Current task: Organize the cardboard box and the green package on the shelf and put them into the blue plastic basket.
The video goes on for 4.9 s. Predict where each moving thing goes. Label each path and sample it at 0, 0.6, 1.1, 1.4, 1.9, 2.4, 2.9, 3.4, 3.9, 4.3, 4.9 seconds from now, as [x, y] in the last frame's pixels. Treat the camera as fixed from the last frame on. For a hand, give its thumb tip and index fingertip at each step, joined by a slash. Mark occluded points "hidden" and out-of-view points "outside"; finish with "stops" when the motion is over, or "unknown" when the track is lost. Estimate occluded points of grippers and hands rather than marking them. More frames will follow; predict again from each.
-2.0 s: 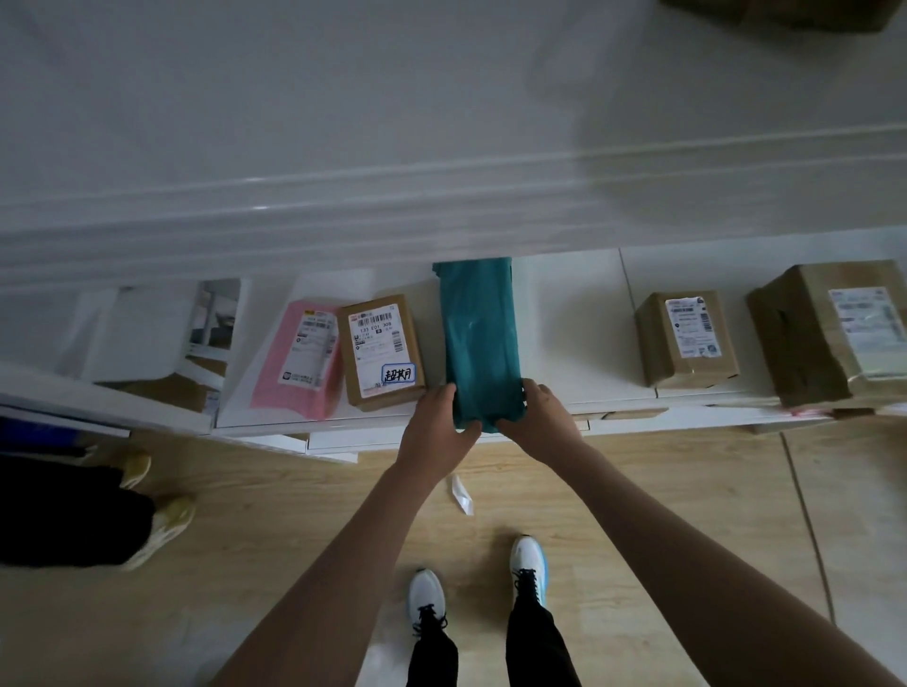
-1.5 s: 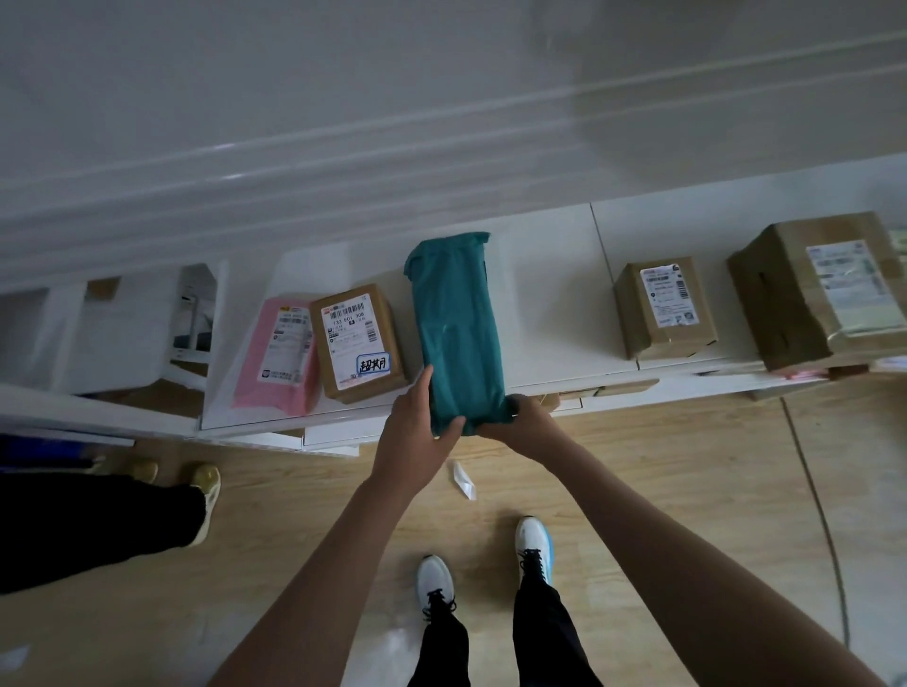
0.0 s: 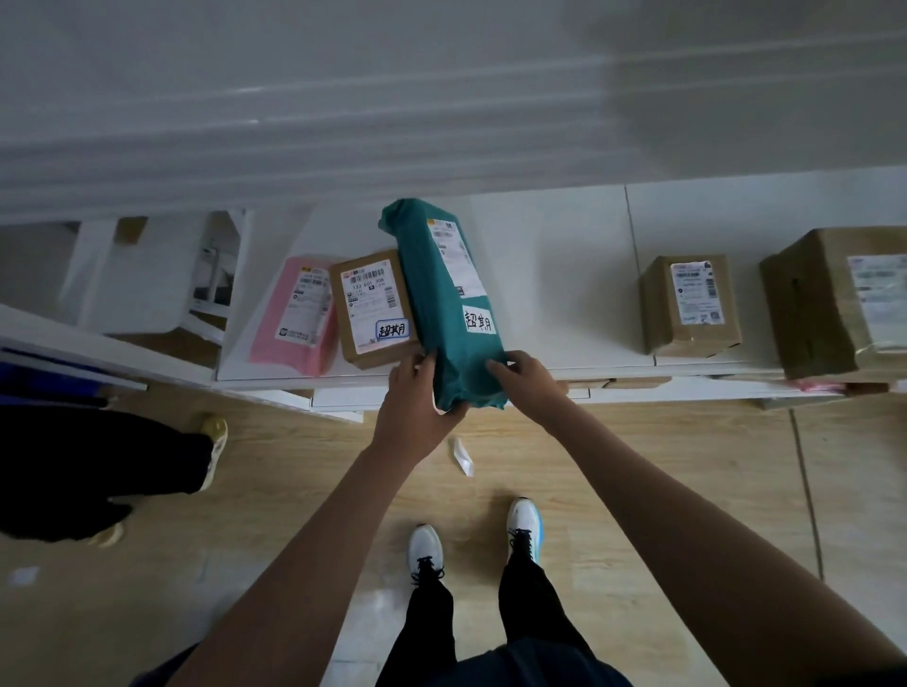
teal green plastic package: [449, 305] [474, 325] [469, 312] [475, 308] [526, 327] [732, 495] outside outside outside outside outside
left hand: [467, 405]/[436, 356] [475, 430]/[445, 363] [483, 413]/[457, 352] [487, 421]/[460, 345] [516, 457]/[511, 357] [617, 604]/[652, 476] outside outside outside outside outside
right hand: [491, 360]/[502, 357] [502, 428]/[517, 362] [485, 420]/[498, 341] [485, 425]/[508, 338] [495, 451]/[572, 345] [587, 587]/[748, 487] outside outside outside outside outside

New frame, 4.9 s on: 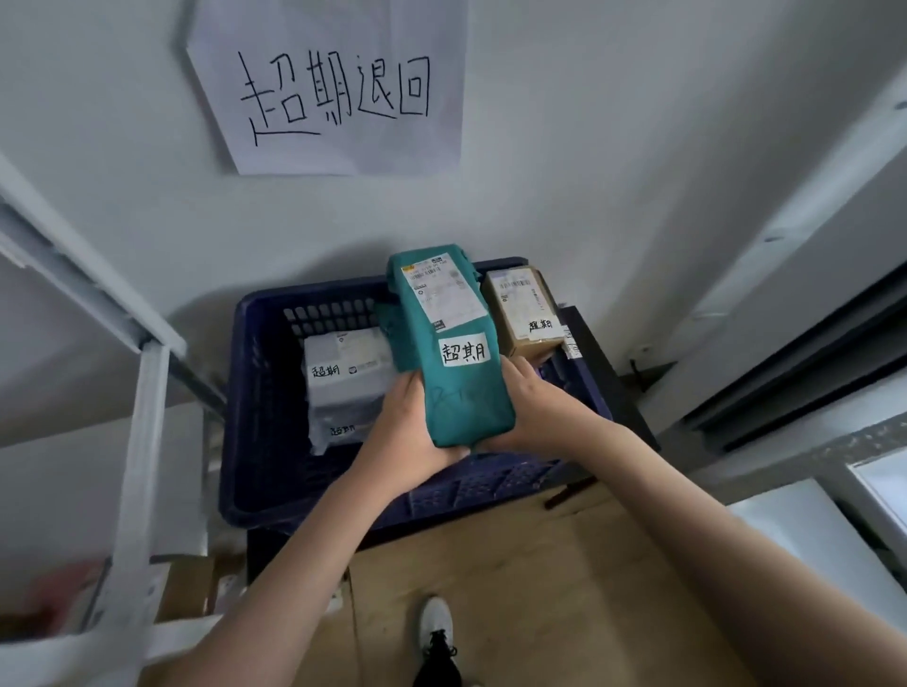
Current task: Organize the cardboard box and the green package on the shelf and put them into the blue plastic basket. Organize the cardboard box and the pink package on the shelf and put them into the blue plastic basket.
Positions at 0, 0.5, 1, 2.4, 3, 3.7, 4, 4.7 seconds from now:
teal green plastic package: [453, 343] [458, 361] [456, 359] [451, 390] stops
left hand: [473, 453]/[444, 370] [488, 449]/[450, 382] [489, 444]/[460, 392] outside outside unknown
right hand: [471, 452]/[483, 366] [488, 449]/[489, 375] [489, 442]/[489, 376] outside outside unknown

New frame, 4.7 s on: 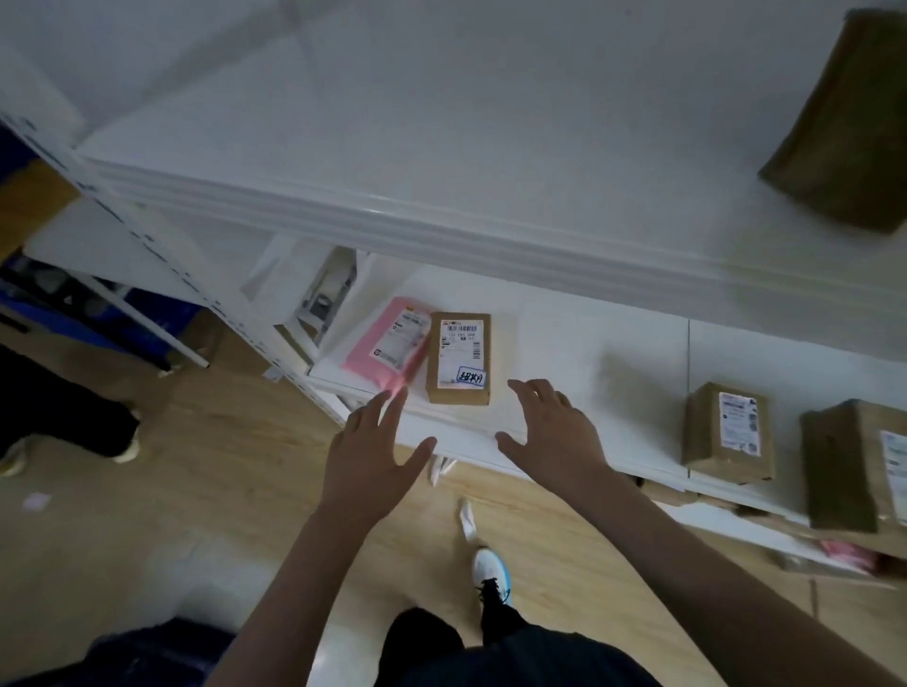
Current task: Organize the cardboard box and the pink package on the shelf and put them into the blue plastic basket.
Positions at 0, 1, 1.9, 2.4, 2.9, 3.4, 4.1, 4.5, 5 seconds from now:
small cardboard box with blue-outlined sticker: [461, 357] [462, 351] [461, 324] [752, 458] outside outside outside outside outside
left hand: [432, 438]/[401, 386] [432, 397]/[433, 351] [421, 377]/[422, 312] [675, 503]/[702, 425] outside outside outside outside outside
right hand: [500, 428]/[512, 377] [464, 400]/[489, 361] [457, 385]/[497, 333] [710, 536]/[809, 505] outside outside outside outside outside

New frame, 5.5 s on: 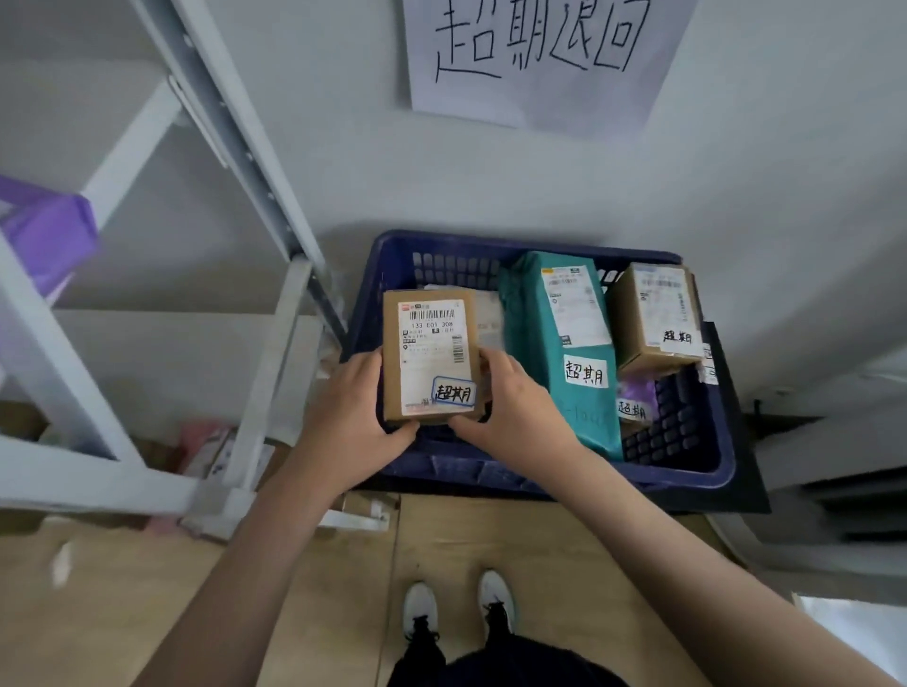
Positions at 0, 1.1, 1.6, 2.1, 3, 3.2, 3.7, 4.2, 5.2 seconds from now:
small cardboard box with blue-outlined sticker: [432, 354] [456, 389] [456, 411] [456, 408] [441, 418] [441, 418] hidden hidden hidden
left hand: [418, 424]/[398, 351] [447, 418]/[438, 386] [441, 418]/[427, 406] [438, 397]/[423, 370] [240, 615]/[200, 554] outside outside outside outside
right hand: [448, 415]/[470, 354] [463, 432]/[486, 407] [457, 424]/[486, 390] [459, 410]/[487, 365] [272, 590]/[284, 496] outside/[96, 652] outside outside outside

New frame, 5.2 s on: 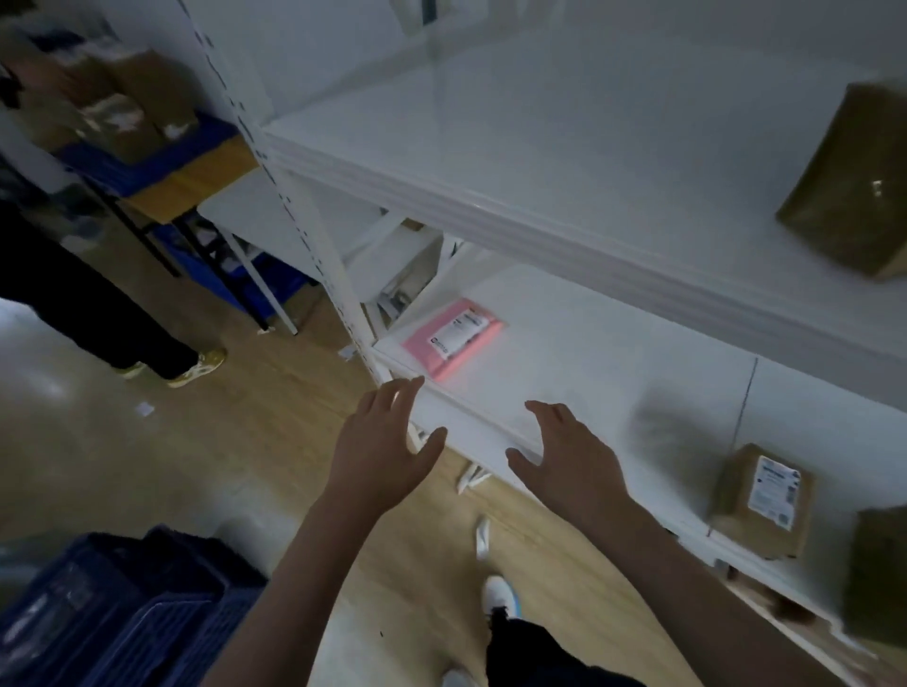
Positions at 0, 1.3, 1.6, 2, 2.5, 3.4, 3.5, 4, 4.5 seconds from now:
flat pink package with white label: [452, 337] [452, 337] [453, 337] [447, 343] [452, 316] [453, 350] [458, 343] [462, 350] [462, 350]
left hand: [441, 427]/[416, 377] [402, 353]/[404, 317] [404, 374]/[420, 337] [418, 369]/[421, 347] [407, 354]/[408, 317] [428, 377]/[434, 358] [430, 372]/[438, 352] [403, 411]/[410, 393] [526, 515]/[536, 499]
right hand: [510, 443]/[527, 397] [415, 363]/[459, 357] [421, 370]/[463, 366] [416, 372]/[449, 369] [421, 369]/[455, 348] [440, 385]/[456, 376] [447, 381]/[463, 369] [460, 450]/[498, 443] outside

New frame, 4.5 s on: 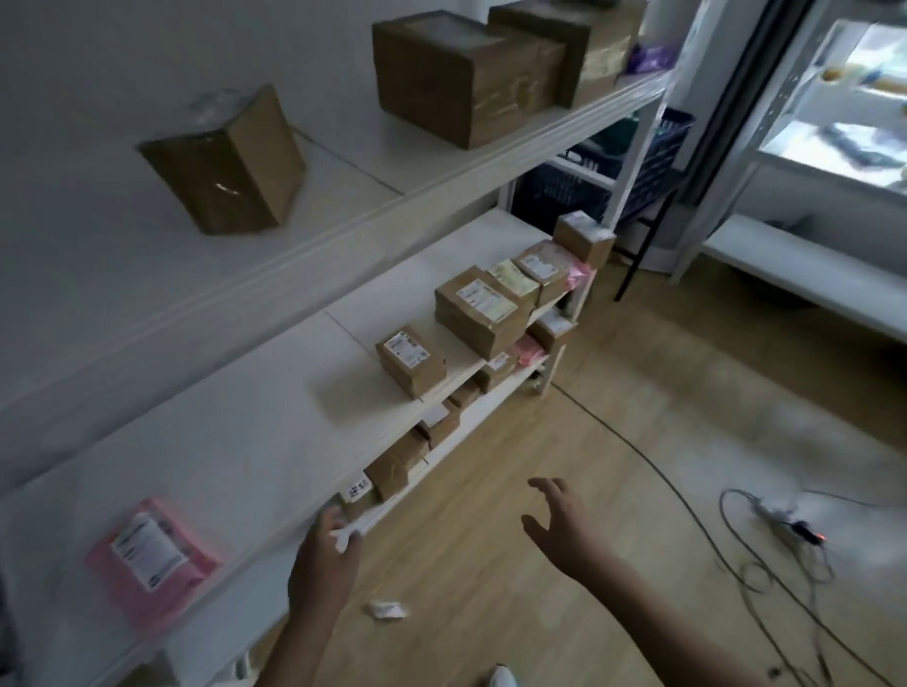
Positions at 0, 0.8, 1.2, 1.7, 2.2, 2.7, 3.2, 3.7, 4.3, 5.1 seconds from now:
cardboard box with white shipping label: [553, 330] [553, 330] [553, 330] [553, 330] [553, 330] [550, 324] [551, 323] [556, 312] [558, 327] [561, 324]
left hand: [358, 535]/[348, 520] [560, 341]/[548, 329] [596, 295]/[580, 288] [600, 319]/[577, 316] [566, 330]/[544, 320] [558, 342]/[543, 342] [558, 345]/[544, 344] [565, 342]/[549, 332] [566, 349]/[551, 340] [548, 359]/[536, 354]
right hand: [523, 520]/[530, 484] [614, 327]/[615, 311] [631, 279]/[626, 268] [625, 297]/[616, 286] [576, 333]/[570, 313] [568, 340]/[571, 331] [568, 339]/[572, 331] [577, 331]/[574, 311] [575, 345]/[569, 328] [565, 368]/[554, 359]

